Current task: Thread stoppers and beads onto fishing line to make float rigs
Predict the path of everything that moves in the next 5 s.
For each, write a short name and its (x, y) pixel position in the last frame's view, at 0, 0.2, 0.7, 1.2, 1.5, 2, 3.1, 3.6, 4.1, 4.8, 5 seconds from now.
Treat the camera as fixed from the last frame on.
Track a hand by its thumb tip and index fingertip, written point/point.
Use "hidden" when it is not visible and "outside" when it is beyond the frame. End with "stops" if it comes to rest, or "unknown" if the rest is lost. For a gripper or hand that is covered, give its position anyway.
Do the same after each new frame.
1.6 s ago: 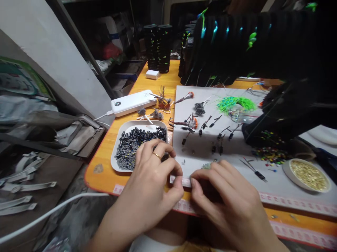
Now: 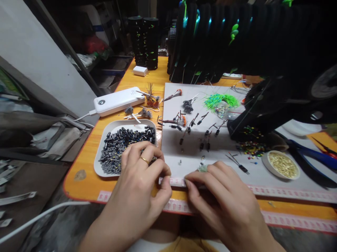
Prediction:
red-handled scissors: (328, 150) (328, 150) (328, 150) (328, 150) (328, 150) (328, 150) (328, 150) (328, 150) (328, 150) (328, 150) outside
fishing line rig with black stoppers and beads: (181, 141) (180, 142) (179, 143) (181, 143) (197, 144) (201, 146) (211, 164) (231, 194) (220, 194) (250, 189) (251, 189)
left hand: (161, 173)/(168, 180) (161, 172)/(168, 179) (161, 173)/(168, 180) (162, 174)/(168, 181) (163, 174)/(168, 182) (162, 174)/(167, 181) (195, 237)/outside (276, 223)/(268, 234) outside outside/(269, 246) outside/(269, 246)
right hand: (192, 181)/(189, 187) (194, 183)/(191, 186) (200, 184)/(197, 188) (202, 185)/(199, 187) (204, 187)/(201, 189) (202, 185)/(200, 188) (233, 238)/(231, 247) outside outside outside outside

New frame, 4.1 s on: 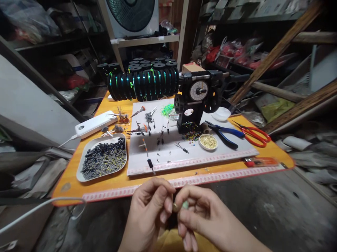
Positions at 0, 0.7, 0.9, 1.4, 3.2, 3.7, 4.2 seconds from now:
red-handled scissors: (251, 133) (251, 133) (251, 132) (241, 215) (240, 134) stops
fishing line rig with black stoppers and beads: (150, 164) (164, 156) (163, 156) (156, 158) (156, 159) (148, 144) (149, 141)
left hand: (170, 186)/(172, 196) (180, 177)/(179, 185) (180, 178)/(180, 185) (167, 185)/(174, 190) (165, 193)/(173, 193) (153, 171)/(160, 177) unknown
right hand: (173, 209)/(176, 212) (213, 192)/(206, 199) (257, 135)/(248, 141) (231, 215)/(217, 185) (197, 146)/(192, 145) (138, 156)/(144, 162) (144, 148)/(154, 157)

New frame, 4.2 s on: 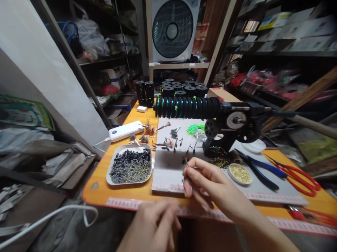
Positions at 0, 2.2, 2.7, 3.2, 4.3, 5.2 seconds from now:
fishing line rig with black stoppers and beads: (186, 161) (165, 178) (176, 176) (175, 174) (175, 172) (178, 174)
right hand: (184, 168)/(188, 178) (143, 232)/(141, 238) unknown

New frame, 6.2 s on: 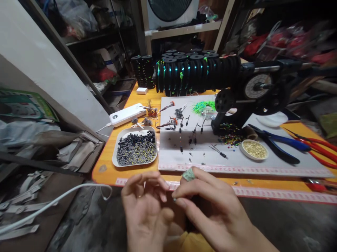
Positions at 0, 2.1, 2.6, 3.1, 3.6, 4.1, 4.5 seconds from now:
fishing line rig with black stoppers and beads: (181, 149) hidden hidden (189, 146) (178, 147) (171, 146) (180, 146)
small brass swivel: hidden hidden (256, 146) (215, 192) (195, 200) (191, 199) (189, 207)
right hand: (183, 199)/(177, 206) (233, 154)/(223, 150) (261, 145)/(258, 150) (216, 193)/(221, 189) (204, 199)/(202, 200) (195, 205)/(198, 208) (190, 216)/(192, 214)

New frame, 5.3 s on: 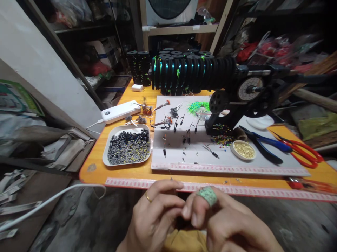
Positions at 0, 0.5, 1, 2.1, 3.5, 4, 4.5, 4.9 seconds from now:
fishing line rig with black stoppers and beads: (164, 152) (180, 159) (174, 160) (179, 154) (169, 157) (160, 155) (168, 153) (169, 154)
small brass swivel: (185, 208) (188, 209) (184, 209) hidden (188, 170) (178, 170) (183, 164) (185, 166)
left hand: (176, 205)/(184, 208) (186, 210)/(186, 200) (191, 213)/(177, 192) (169, 188)/(172, 172) (178, 175)/(184, 177) (169, 171)/(174, 175) (176, 168)/(185, 168) (180, 169)/(187, 168)
right hand: (213, 241)/outside (188, 204)/(200, 203) (189, 207)/(205, 204) (201, 194)/(197, 193) (203, 173)/(212, 175) (198, 176)/(191, 181) (197, 171)/(189, 180) (200, 181)/(193, 189)

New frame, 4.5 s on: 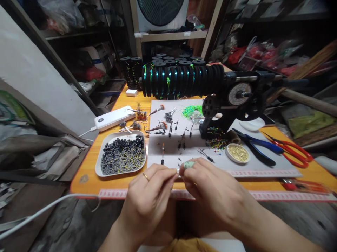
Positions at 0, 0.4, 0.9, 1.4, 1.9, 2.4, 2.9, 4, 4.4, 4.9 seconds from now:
fishing line rig with black stoppers and beads: (162, 162) (163, 163) (158, 165) (150, 163) (155, 162) (160, 167) (157, 165) (161, 163) (163, 163) (161, 163)
small brass swivel: (178, 173) (180, 175) (169, 175) (170, 173) (167, 174) (167, 183) (169, 176) (172, 183) (173, 189) (171, 186)
left hand: (171, 177)/(179, 177) (175, 178)/(182, 178) (166, 176)/(169, 179) (161, 179)/(170, 177) (161, 175)/(165, 180) (165, 176)/(164, 181) (165, 180)/(167, 182) (169, 186)/(170, 189) (172, 187)/(170, 190) (171, 185)/(167, 187)
right hand: (192, 180)/(184, 190) (195, 190)/(188, 199) (177, 179)/(172, 183) (176, 177)/(174, 185) (177, 176)/(169, 182) (182, 182)/(168, 185) (179, 177)/(173, 179) (181, 184)/(177, 191) (178, 188)/(174, 195) (183, 188)/(171, 183)

